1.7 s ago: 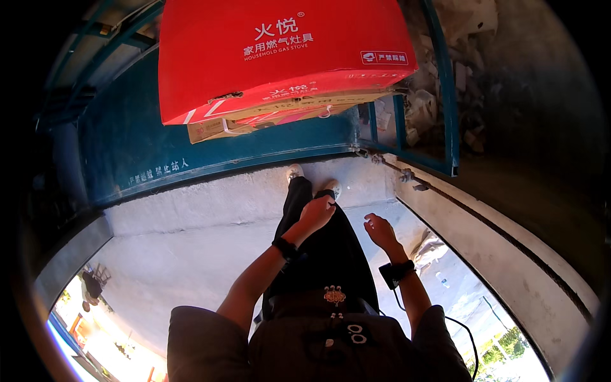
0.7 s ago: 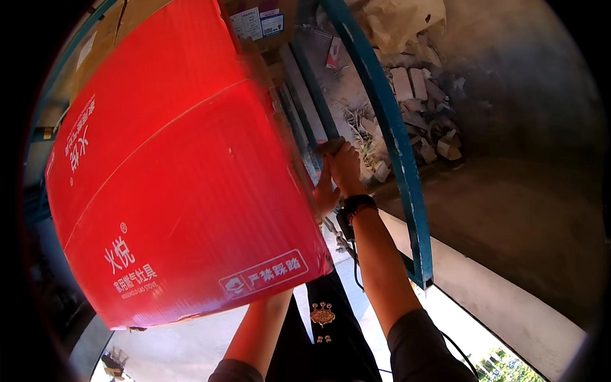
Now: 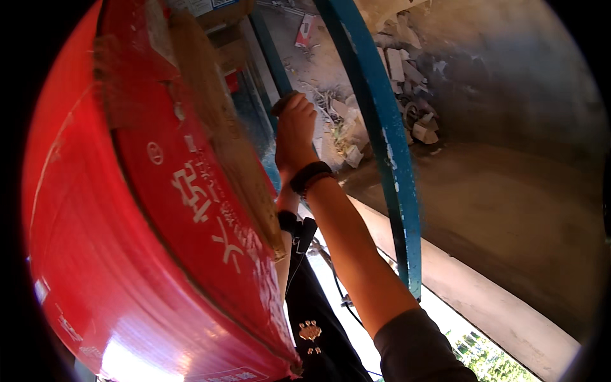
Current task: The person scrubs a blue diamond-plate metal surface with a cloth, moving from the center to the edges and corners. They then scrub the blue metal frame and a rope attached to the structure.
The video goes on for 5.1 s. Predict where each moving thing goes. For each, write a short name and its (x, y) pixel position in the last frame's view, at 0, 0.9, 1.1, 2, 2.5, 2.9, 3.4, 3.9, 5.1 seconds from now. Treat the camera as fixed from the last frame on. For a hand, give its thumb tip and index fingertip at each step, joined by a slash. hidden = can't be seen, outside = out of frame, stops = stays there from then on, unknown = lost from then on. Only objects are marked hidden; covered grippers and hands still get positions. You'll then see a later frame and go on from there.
gray-brown folded cloth: (284, 102) (274, 97) (265, 133) (241, 307) (264, 330) (211, 339) (147, 371) (108, 366) hidden
left hand: (302, 152)/(274, 134) (303, 140)/(288, 125) (314, 189)/(308, 173) (263, 322)/(225, 300) (262, 337)/(253, 317) (211, 343)/(206, 334) (148, 374)/(140, 364) (113, 371)/(108, 368) unknown
right hand: (290, 108)/(303, 95) (278, 106)/(296, 81) (299, 139)/(313, 118) (243, 305)/(237, 290) (253, 322)/(248, 308) (209, 343)/(201, 328) (144, 369)/(137, 365) (107, 366)/(105, 361) unknown

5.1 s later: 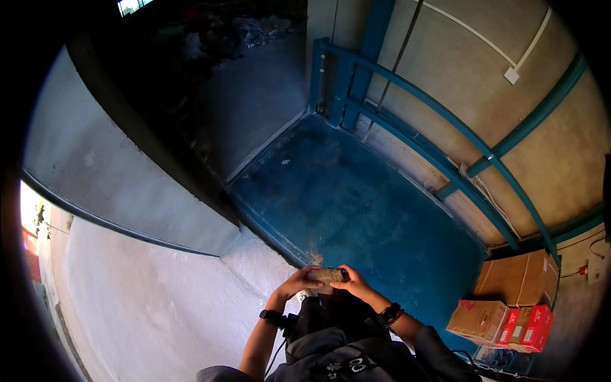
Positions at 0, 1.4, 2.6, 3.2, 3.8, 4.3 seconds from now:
gray-brown folded cloth: (327, 277) (309, 99) (354, 97) (359, 86) (362, 86) hidden
left hand: (322, 285)/(322, 270) (303, 101)/(307, 96) (349, 95)/(352, 92) (354, 86)/(358, 83) (357, 89)/(359, 86) (357, 71)/(359, 69)
right hand: (331, 283)/(333, 272) (307, 97)/(314, 102) (352, 98)/(360, 99) (361, 91)/(362, 85) (363, 91)/(361, 88) (363, 74)/(361, 70)

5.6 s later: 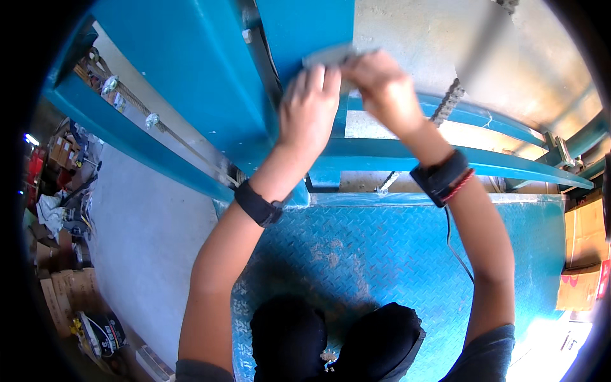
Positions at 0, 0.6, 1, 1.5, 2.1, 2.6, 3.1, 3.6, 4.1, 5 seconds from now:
gray-brown folded cloth: (334, 58) (362, 144) (349, 210) (333, 200) (335, 189) (334, 168) (335, 188) (331, 158) (326, 189) (322, 166)
left hand: (324, 90)/(328, 73) (337, 164)/(335, 157) (329, 214)/(315, 185) (326, 197)/(328, 201) (330, 183)/(327, 191) (327, 162)/(324, 165) (328, 182)/(326, 184) (320, 153)/(319, 151) (323, 185)/(322, 188) (315, 165)/(316, 164)
right hand: (358, 83)/(341, 73) (386, 162)/(398, 119) (355, 223)/(366, 194) (337, 200)/(342, 200) (341, 184)/(341, 189) (347, 161)/(345, 164) (344, 182)/(342, 186) (344, 153)/(341, 154) (330, 185)/(331, 190) (326, 165)/(328, 165)

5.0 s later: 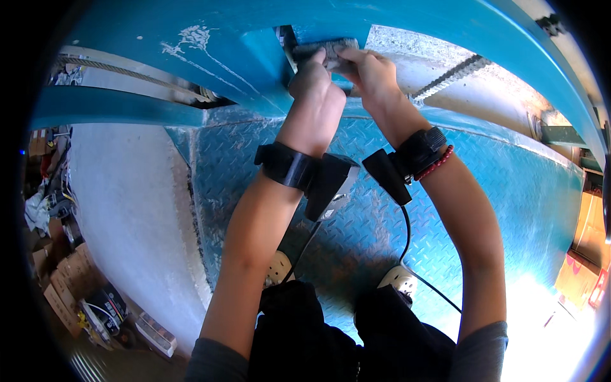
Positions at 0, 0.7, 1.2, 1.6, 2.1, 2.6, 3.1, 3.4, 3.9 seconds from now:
gray-brown folded cloth: (329, 53) (341, 24) (336, 34) (381, 144) (378, 168) (377, 156) hidden hidden outside
left hand: (318, 52)/(318, 51) (328, 6)/outside (334, 21)/(309, 10) (367, 172)/(349, 140) (360, 187)/(348, 152) (340, 169)/(342, 121) unknown
right hand: (338, 50)/(341, 52) (360, 9)/(352, 1) (362, 26)/(356, 18) (406, 148)/(400, 130) (398, 188)/(400, 158) (385, 182)/(394, 141) unknown

